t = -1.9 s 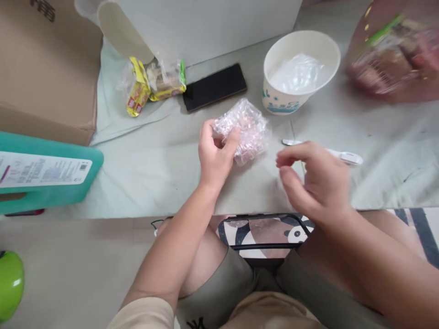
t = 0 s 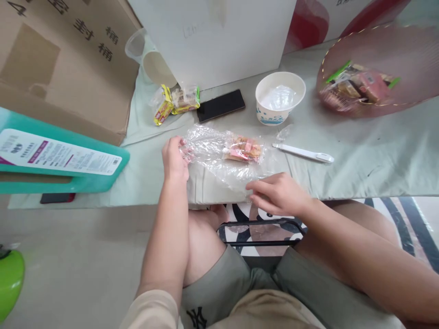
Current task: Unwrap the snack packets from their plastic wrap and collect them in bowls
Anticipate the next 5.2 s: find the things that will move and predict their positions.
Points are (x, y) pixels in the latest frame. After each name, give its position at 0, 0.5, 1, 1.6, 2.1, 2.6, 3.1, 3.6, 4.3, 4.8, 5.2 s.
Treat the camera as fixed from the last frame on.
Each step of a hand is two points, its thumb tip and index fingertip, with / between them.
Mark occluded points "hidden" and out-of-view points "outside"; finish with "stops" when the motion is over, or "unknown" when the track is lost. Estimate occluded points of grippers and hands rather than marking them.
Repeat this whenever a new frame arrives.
pink snack packets: (243, 150) (238, 152) (264, 128) (431, 83) (370, 67) stops
clear plastic wrap sheet: (230, 160) (232, 167) (241, 157) (246, 143) (245, 141) (224, 145) (224, 148) (233, 140) (233, 144) (238, 153) (243, 150)
left hand: (181, 133)/(182, 139) (220, 161)/(214, 162) (204, 133)/(202, 153) (202, 117)/(206, 140) (202, 122)/(201, 144) (188, 141)/(191, 138) (178, 156)/(170, 139) (195, 162)/(202, 161) (188, 150)/(184, 150) (188, 143)/(180, 148) (196, 146)/(192, 144)
right hand: (254, 194)/(250, 194) (241, 164)/(235, 140) (260, 131)/(252, 125) outside/(419, 52) (283, 151)/(286, 129) (253, 178)/(248, 180) (284, 160)/(282, 162) (284, 148)/(284, 151) (275, 152)/(273, 150) (292, 131)/(287, 142) (293, 133)/(293, 140)

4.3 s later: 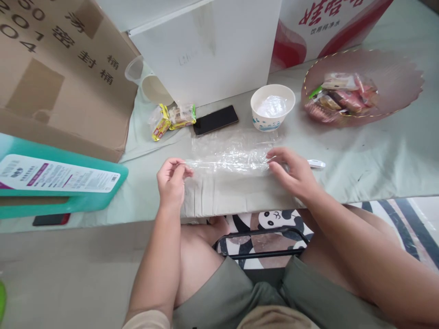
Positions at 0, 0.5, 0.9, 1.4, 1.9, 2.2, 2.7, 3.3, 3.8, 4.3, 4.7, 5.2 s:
clear plastic wrap sheet: (230, 157) (234, 165) (239, 162) (241, 164) (241, 164) (239, 165) (241, 163) (242, 184) (237, 171) (240, 166) (243, 158) (245, 172)
white utility knife: (310, 164) (310, 164) (310, 164) (310, 164) (310, 164) (310, 164) (310, 164) (298, 159) (299, 154) stops
left hand: (186, 165)/(182, 165) (187, 158)/(179, 163) (195, 160)/(191, 158) (199, 172)/(195, 164) (201, 168)/(195, 159) (206, 173)/(202, 162) (232, 179)/(235, 168) (226, 182)/(229, 165) (217, 163)/(201, 150) (233, 160)/(234, 153) (232, 168)/(232, 152) (216, 148)/(223, 156)
right hand: (270, 163)/(267, 160) (283, 144)/(280, 153) (284, 144)/(285, 151) (287, 148)/(290, 141) (287, 146)/(294, 132) (244, 195)/(236, 175) (250, 191)/(248, 177) (255, 182)/(256, 169) (258, 170)/(257, 150) (249, 155)/(254, 139) (253, 156)/(245, 152) (262, 153)/(257, 156)

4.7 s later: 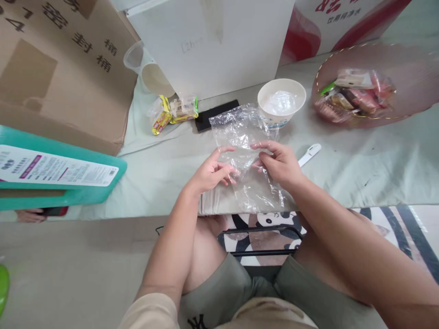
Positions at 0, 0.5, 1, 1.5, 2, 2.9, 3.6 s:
clear plastic wrap sheet: (247, 157) (248, 173) (244, 159) (241, 152) (244, 158) (255, 154) (252, 150)
left hand: (235, 168)/(235, 150) (220, 146)/(226, 154) (227, 154)/(218, 131) (237, 154)/(235, 150) (215, 142)/(221, 152) (252, 157)/(251, 144) (248, 158)/(241, 144)
right hand: (257, 155)/(249, 150) (267, 153)/(262, 156) (259, 151)/(266, 125) (250, 155)/(249, 154) (264, 148)/(261, 152) (249, 155)/(253, 155) (259, 144)/(263, 144)

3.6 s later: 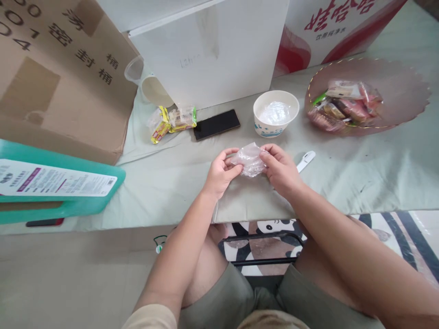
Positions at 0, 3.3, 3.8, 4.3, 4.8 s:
green and yellow wrapped snack bundle: (183, 118) (183, 118) (183, 118) (181, 118) (228, 146)
left hand: (246, 167)/(239, 152) (239, 162)/(239, 162) (206, 148)/(205, 149) (199, 147)/(197, 149) (204, 150)/(203, 151)
right hand: (256, 154)/(260, 153) (230, 86)/(249, 93) (190, 129)/(178, 107) (186, 128)/(175, 111) (229, 157)/(231, 136)

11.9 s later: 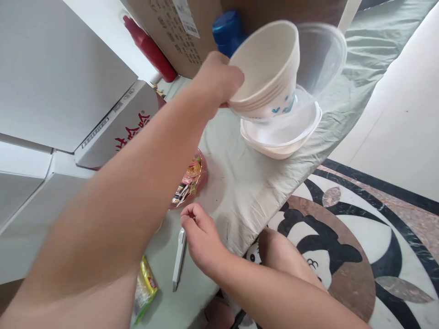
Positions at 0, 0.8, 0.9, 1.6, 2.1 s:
right hand: (183, 219)/(183, 223) (160, 242)/(167, 251) (152, 253)/(165, 262) (119, 290)/(133, 295) (120, 294)/(133, 295)

